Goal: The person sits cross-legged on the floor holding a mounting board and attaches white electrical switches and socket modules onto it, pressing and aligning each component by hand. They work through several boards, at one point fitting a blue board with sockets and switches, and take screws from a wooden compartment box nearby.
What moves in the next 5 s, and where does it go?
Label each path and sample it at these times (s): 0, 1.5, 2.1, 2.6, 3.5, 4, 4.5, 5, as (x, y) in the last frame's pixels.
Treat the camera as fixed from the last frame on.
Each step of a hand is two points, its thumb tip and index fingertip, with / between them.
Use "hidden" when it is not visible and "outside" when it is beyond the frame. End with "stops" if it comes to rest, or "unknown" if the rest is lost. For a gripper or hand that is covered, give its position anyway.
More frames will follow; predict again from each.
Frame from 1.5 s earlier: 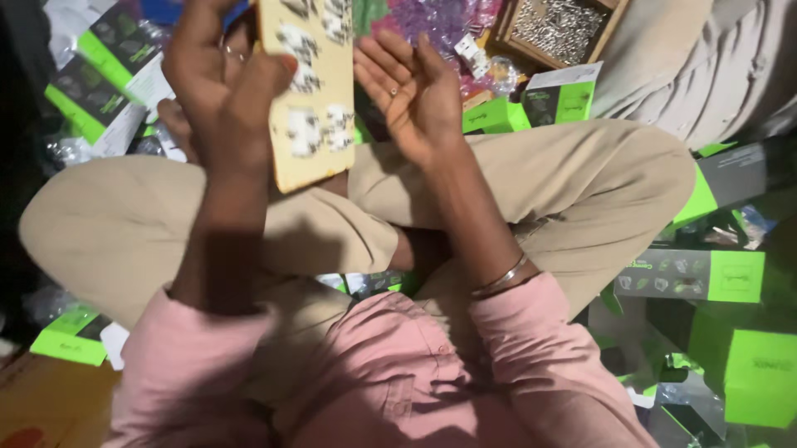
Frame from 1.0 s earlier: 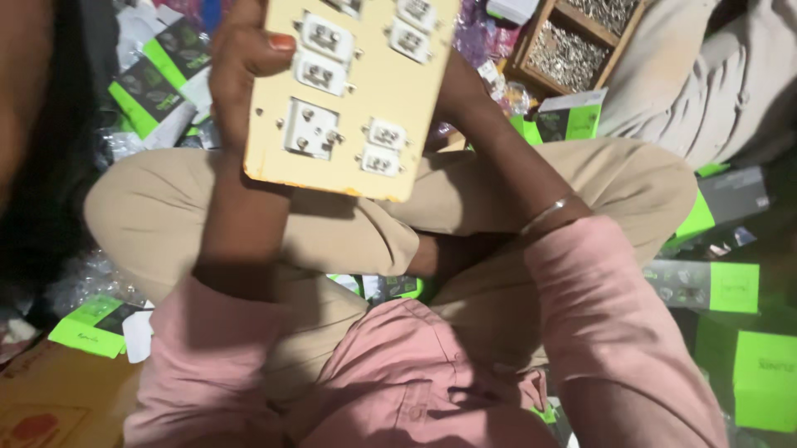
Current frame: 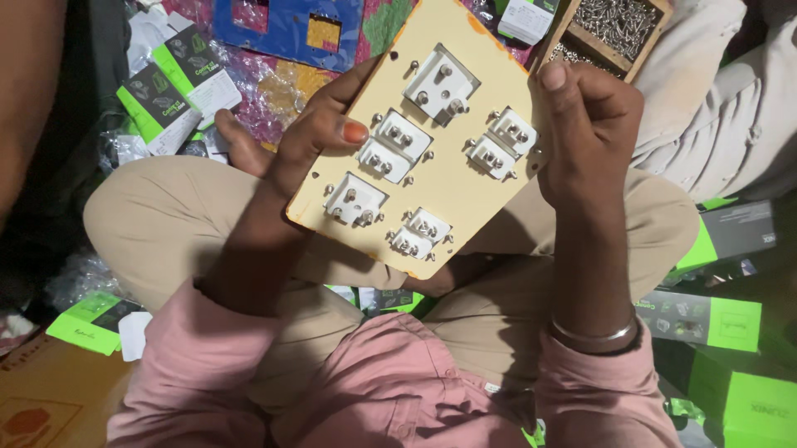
blue and cream switchboard with white switches and sockets: (421, 139) (349, 75) (400, 99) (446, 124) (363, 115) (358, 120) (347, 111) (375, 122)
left hand: (352, 134)/(409, 64) (231, 46)/(217, 69) (345, 104)/(340, 18) (456, 200)/(481, 170) (404, 211)/(410, 183) (416, 215)/(418, 187) (409, 199)/(407, 175) (425, 208)/(429, 186)
right hand: (559, 74)/(533, 108) (416, 131)/(418, 102) (568, 59)/(574, 55) (605, 118)/(560, 137) (479, 178)/(453, 174) (473, 184)/(453, 173) (523, 149)/(516, 124) (450, 185)/(456, 170)

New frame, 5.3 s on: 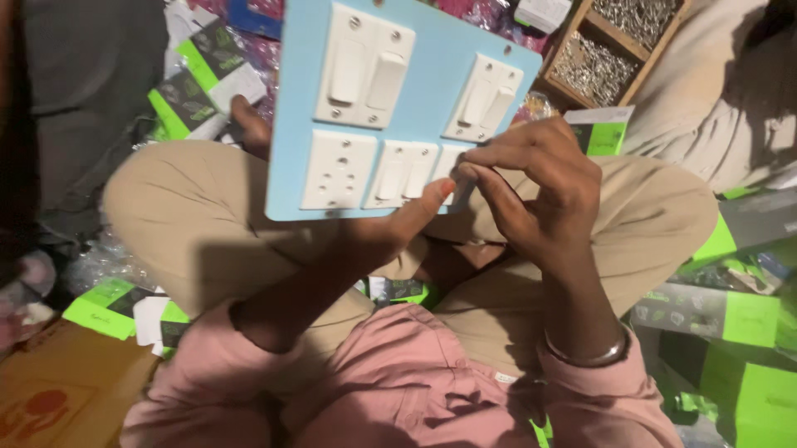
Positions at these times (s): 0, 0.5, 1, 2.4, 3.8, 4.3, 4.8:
blue and cream switchboard with white switches and sockets: (401, 109) (409, 95) (380, 86) (474, 131) (438, 206) (474, 219) (469, 218)
left hand: (444, 200)/(450, 176) (445, 175)/(441, 149) (421, 173)/(421, 154) (471, 211)/(523, 180) (416, 240)/(432, 185) (458, 263)/(481, 218) (450, 261)/(472, 218)
right hand: (470, 167)/(478, 153) (465, 148)/(473, 132) (490, 142)/(490, 116) (547, 110)/(536, 105) (494, 158)/(502, 140) (452, 89)/(447, 84) (415, 71)/(389, 32)

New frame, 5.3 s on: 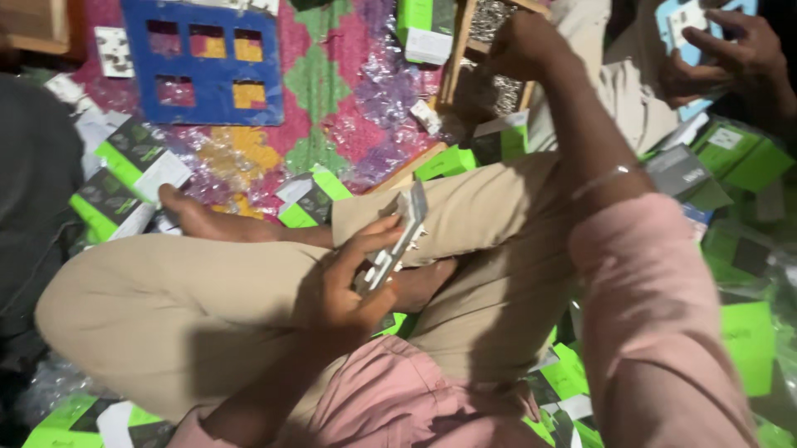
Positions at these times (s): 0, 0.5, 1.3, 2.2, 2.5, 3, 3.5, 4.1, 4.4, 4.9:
blue and cream switchboard with white switches and sockets: (396, 236) (373, 242) (364, 227) (351, 222) (349, 222) (358, 223) stops
left hand: (383, 287)/(394, 236) (366, 266)/(368, 211) (332, 245)/(339, 188) (309, 244)/(324, 185) (305, 248)/(325, 188) (310, 252)/(325, 187) (315, 249)/(324, 186) (328, 231)/(326, 172) (327, 232)/(326, 173) (317, 244)/(322, 180)
right hand: (486, 67)/(491, 58) (476, 81)/(477, 70) unknown

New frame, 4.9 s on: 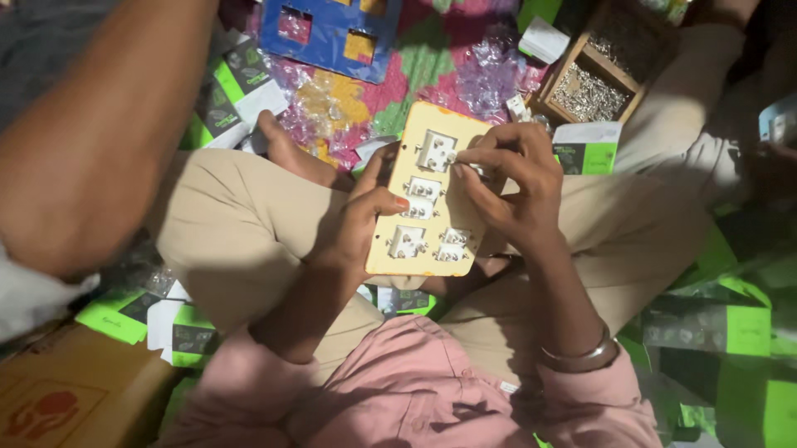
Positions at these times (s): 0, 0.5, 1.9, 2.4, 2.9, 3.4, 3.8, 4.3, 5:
blue and cream switchboard with white switches and sockets: (436, 193) (433, 193) (434, 191) (434, 190) (433, 191) (434, 190) (434, 190) (391, 121) (457, 189)
left hand: (396, 205)/(413, 146) (394, 206)/(412, 144) (401, 204)/(413, 144) (402, 204)/(414, 145) (402, 204)/(413, 144) (401, 203)/(413, 144) (402, 203)/(412, 143) (332, 138)/(361, 95) (404, 207)/(425, 143)
right hand: (463, 168)/(466, 153) (461, 166)/(468, 154) (462, 165)/(468, 151) (466, 167)/(468, 156) (474, 161)/(472, 151) (473, 159)/(475, 150) (469, 158)/(472, 150) (520, 129)/(531, 120) (484, 175)/(490, 166)

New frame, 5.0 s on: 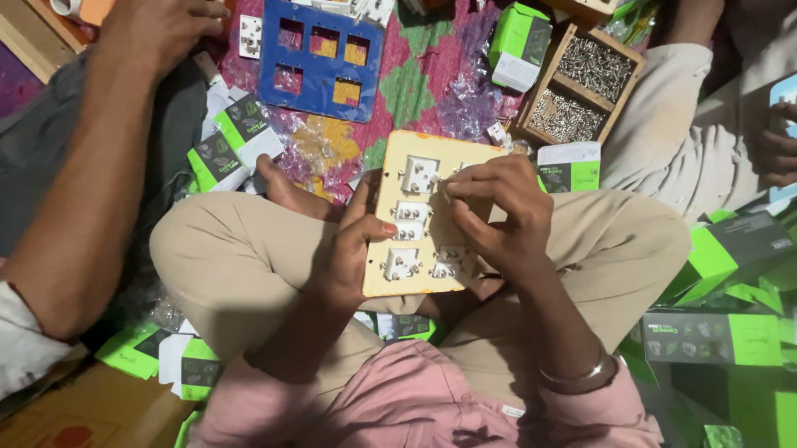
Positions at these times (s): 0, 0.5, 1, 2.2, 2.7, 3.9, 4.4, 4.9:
blue and cream switchboard with white switches and sockets: (433, 212) (427, 211) (430, 215) (425, 214) (423, 213) (417, 211) (417, 205) (360, 174)
left hand: (383, 231)/(401, 170) (380, 235)/(397, 177) (380, 237)/(400, 179) (371, 234)/(394, 170) (369, 234)/(389, 173) (368, 233)/(381, 169) (383, 240)/(378, 198) (314, 202)/(319, 136)
right hand: (456, 197)/(458, 187) (445, 196)/(446, 184) (447, 192)/(456, 164) (432, 209)/(449, 184) (431, 211)/(450, 183) (431, 211)/(447, 180) (457, 182)/(475, 154) (462, 175)/(478, 152)

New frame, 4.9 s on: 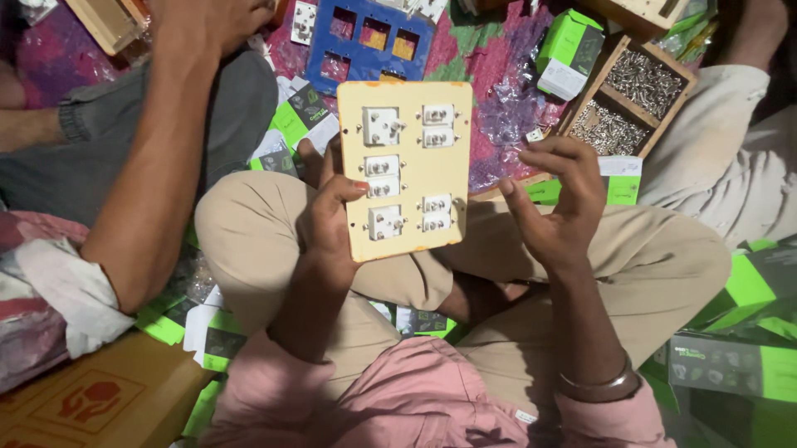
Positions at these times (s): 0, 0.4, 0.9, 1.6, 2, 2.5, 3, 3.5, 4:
blue and cream switchboard with white switches and sockets: (405, 168) (416, 188) (420, 192) (428, 191) (434, 191) (437, 187) (438, 187) (435, 188) (451, 219)
left hand: (359, 191)/(368, 128) (372, 207)/(385, 138) (385, 197)/(389, 144) (383, 201)/(385, 142) (391, 203)/(397, 149) (395, 202)/(401, 146) (396, 203)/(401, 147) (394, 201)/(398, 146) (429, 216)/(442, 176)
right hand: (505, 178)/(526, 157) (528, 171)/(536, 165) (621, 122)/(621, 112) (593, 118)/(603, 107) (591, 117)/(601, 108) (598, 125)/(602, 110) (593, 125)/(605, 111) (599, 106)/(614, 98) (509, 163)/(514, 154)

